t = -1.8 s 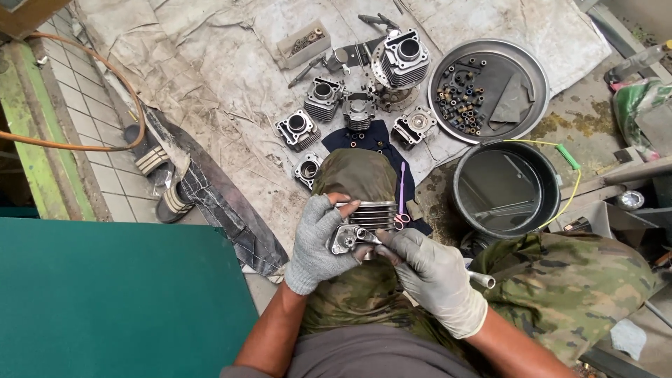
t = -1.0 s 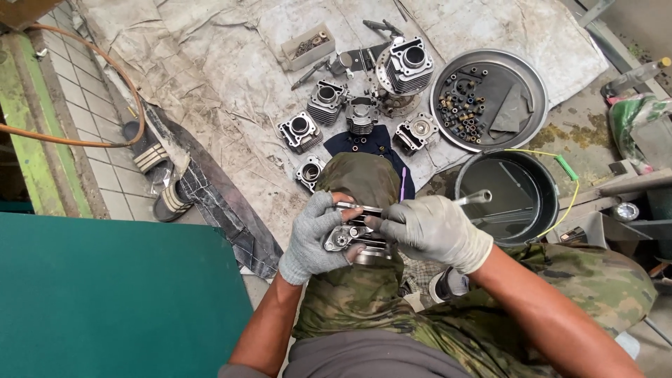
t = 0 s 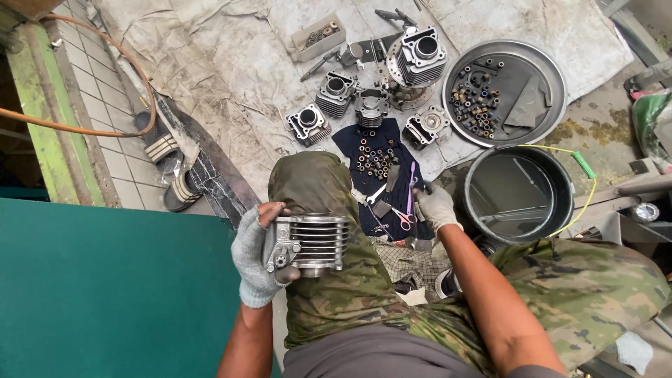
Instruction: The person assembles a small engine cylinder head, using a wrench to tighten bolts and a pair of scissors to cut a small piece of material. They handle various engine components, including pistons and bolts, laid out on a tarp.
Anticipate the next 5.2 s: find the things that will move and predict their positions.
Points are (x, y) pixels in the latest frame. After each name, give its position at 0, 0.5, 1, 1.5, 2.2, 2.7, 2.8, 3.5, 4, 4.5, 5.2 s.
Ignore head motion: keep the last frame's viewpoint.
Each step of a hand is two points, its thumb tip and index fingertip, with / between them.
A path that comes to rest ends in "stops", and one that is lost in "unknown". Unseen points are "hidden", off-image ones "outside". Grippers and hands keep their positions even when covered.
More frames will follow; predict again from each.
left hand: (303, 280)/(283, 207) (293, 273)/(306, 195) (298, 264)/(309, 197) (299, 262)/(311, 197) (288, 263)/(305, 197) (287, 264)/(302, 201) (285, 266)/(298, 203) (288, 264)/(302, 203) (283, 267)/(297, 203) (278, 253)/(298, 206) (278, 248)/(296, 208)
right hand: (408, 193)/(415, 188) (322, 245)/(325, 231) (320, 255)/(314, 233) (317, 244)/(335, 241) (314, 251)/(318, 230) (319, 257)/(313, 242) (314, 254)/(304, 240) (314, 250)/(309, 240) (307, 251)/(318, 246) (312, 248)/(305, 242) (312, 248)/(311, 250)

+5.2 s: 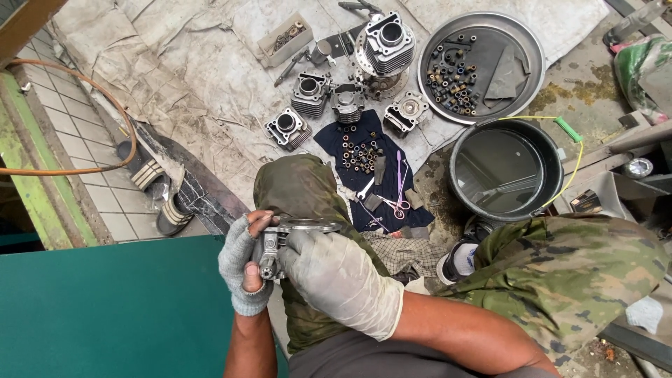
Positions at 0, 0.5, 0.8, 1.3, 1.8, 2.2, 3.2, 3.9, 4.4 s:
right hand: (289, 257)/(289, 260) (283, 263)/(283, 250) (289, 264)/(281, 257) (273, 264)/(288, 258) (288, 264)/(278, 257) (281, 266)/(277, 251) (284, 264)/(274, 254) (278, 261)/(277, 258) (389, 155)/(389, 150)

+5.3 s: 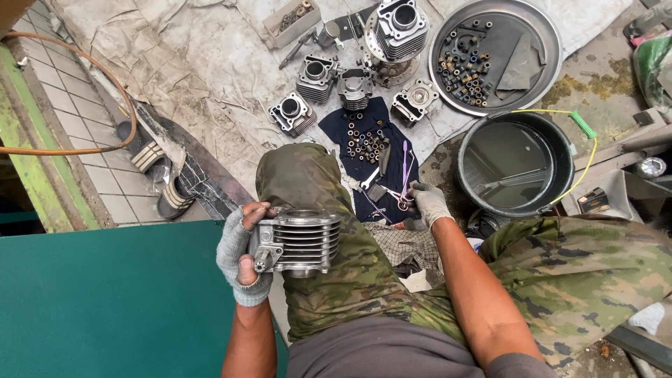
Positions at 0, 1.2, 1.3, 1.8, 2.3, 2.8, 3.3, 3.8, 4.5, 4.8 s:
finned metal engine cylinder block: (297, 243) (280, 244) (277, 245) (282, 289) (279, 281) (279, 269) (303, 222) (311, 216) (319, 220) (312, 209)
left hand: (243, 257)/(267, 210) (219, 266)/(239, 222) (218, 269)/(237, 225) (220, 300)/(236, 284) (218, 295)/(230, 275) (218, 284)/(227, 265) (251, 241)/(255, 207) (289, 252)/(268, 214) (351, 247)/(315, 183) (343, 233)/(302, 180)
right hand: (406, 188)/(411, 184) (379, 198)/(383, 195) (375, 197)/(376, 193) (373, 195)/(370, 195) (369, 185)/(371, 188) (400, 175)/(399, 173) (382, 133)/(379, 133) (319, 216)/(323, 173) (314, 173)/(304, 155) (339, 227)/(340, 216)

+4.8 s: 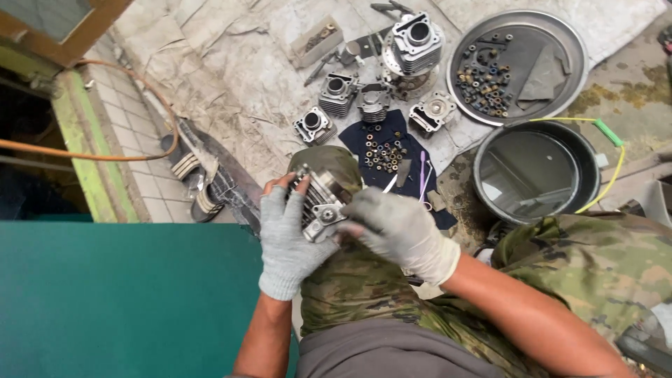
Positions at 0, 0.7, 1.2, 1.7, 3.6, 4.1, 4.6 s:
finned metal engine cylinder block: (318, 205) (310, 202) (302, 202) (290, 211) (230, 263) (266, 202) (286, 195)
left hand: (348, 229)/(309, 177) (324, 225)/(298, 181) (334, 223)/(293, 181) (316, 235)/(271, 189) (187, 296)/(173, 269) (282, 232)/(228, 183) (308, 219)/(263, 176)
right hand: (342, 222)/(344, 212) (332, 219)/(326, 213) (322, 221)/(319, 217) (401, 126)/(409, 113) (424, 187)/(424, 189) (426, 188)/(430, 189) (427, 153)/(425, 150)

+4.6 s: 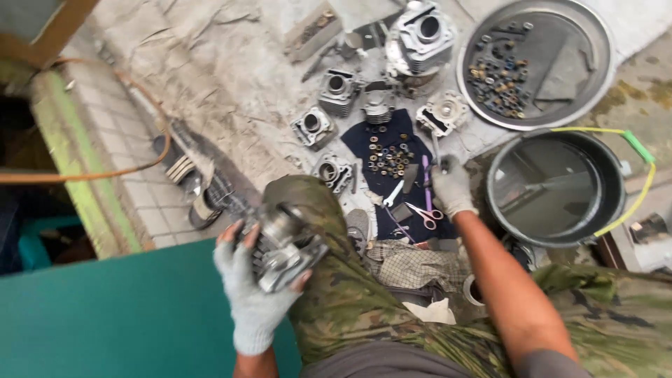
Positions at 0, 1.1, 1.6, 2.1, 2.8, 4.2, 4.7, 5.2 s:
finned metal engine cylinder block: (284, 248) (291, 254) (298, 252) (301, 252) (305, 252) (283, 262) (274, 266) (276, 263)
silver socket wrench: (437, 158) (404, 259) (381, 293) (410, 293) (403, 282) (347, 282) (339, 291) (342, 286)
left hand: (309, 274)/(257, 226) (327, 276)/(297, 241) (327, 273)/(303, 238) (331, 273)/(309, 242) (336, 272)/(307, 241) (324, 288)/(292, 254) (311, 291)/(289, 264) (306, 289)/(290, 263)
right hand: (436, 168)/(434, 164) (413, 276)/(372, 241) (364, 298)/(343, 267) (376, 290)/(376, 277) (371, 280)/(374, 270) (314, 279)/(313, 275) (304, 285)/(302, 281) (307, 285)/(306, 278)

